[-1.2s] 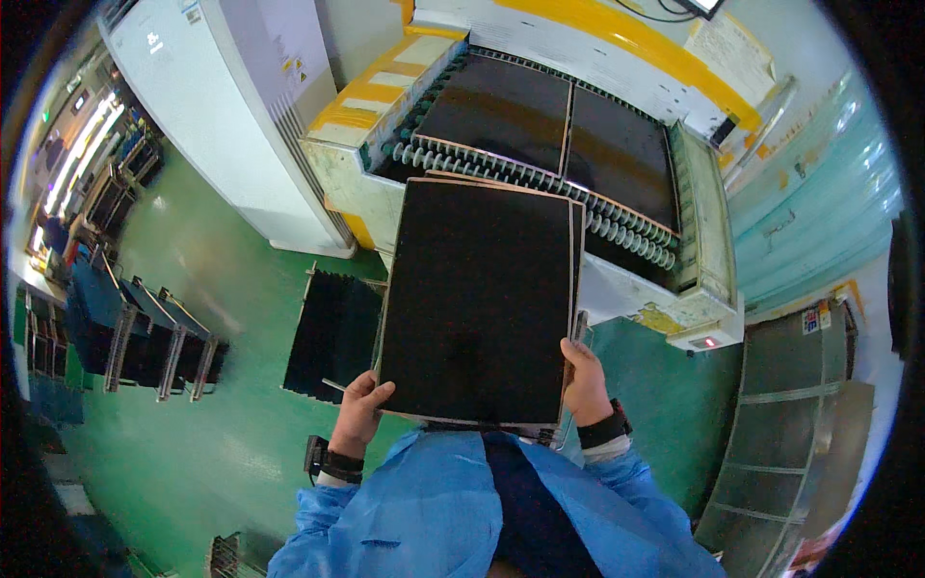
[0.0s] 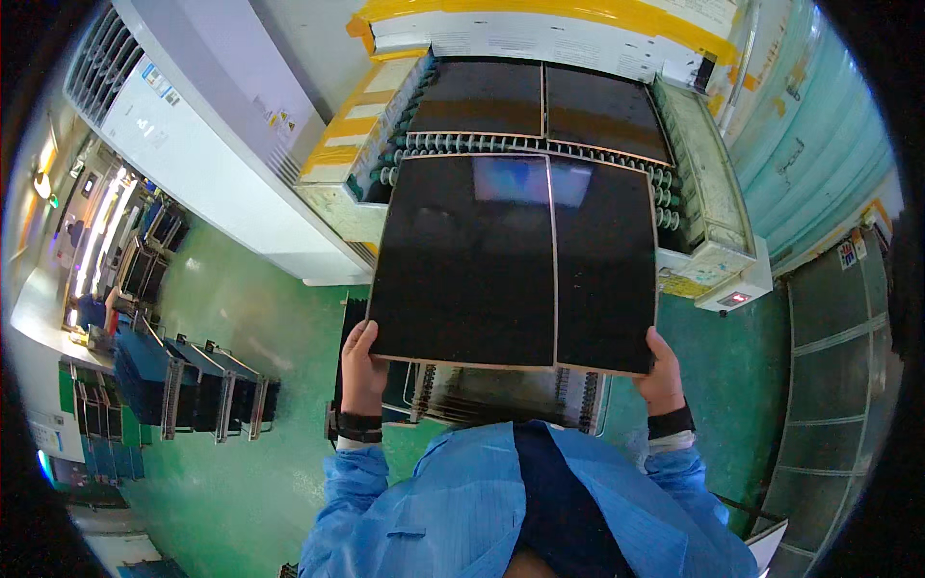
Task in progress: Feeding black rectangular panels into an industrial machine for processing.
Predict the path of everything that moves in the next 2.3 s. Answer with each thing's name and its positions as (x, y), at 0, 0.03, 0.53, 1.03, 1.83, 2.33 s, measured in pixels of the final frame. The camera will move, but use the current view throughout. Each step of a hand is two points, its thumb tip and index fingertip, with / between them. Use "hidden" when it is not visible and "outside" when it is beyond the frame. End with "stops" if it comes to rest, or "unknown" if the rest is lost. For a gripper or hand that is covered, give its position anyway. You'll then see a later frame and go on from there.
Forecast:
black rectangular panel: (465, 257) (463, 253) (459, 224) (455, 212) (456, 189) (457, 184)
black rectangular panel: (596, 264) (597, 260) (612, 238) (612, 226) (610, 206) (609, 198)
left hand: (371, 326)/(378, 319) (369, 322)/(376, 315) (374, 307)/(374, 298) (370, 286)/(369, 280) (370, 257)/(369, 250) (373, 247)/(372, 243)
right hand: (653, 330)/(633, 323) (658, 329)/(639, 322) (675, 328)/(664, 321) (658, 314)/(652, 308) (656, 292)/(652, 286) (655, 280)/(649, 276)

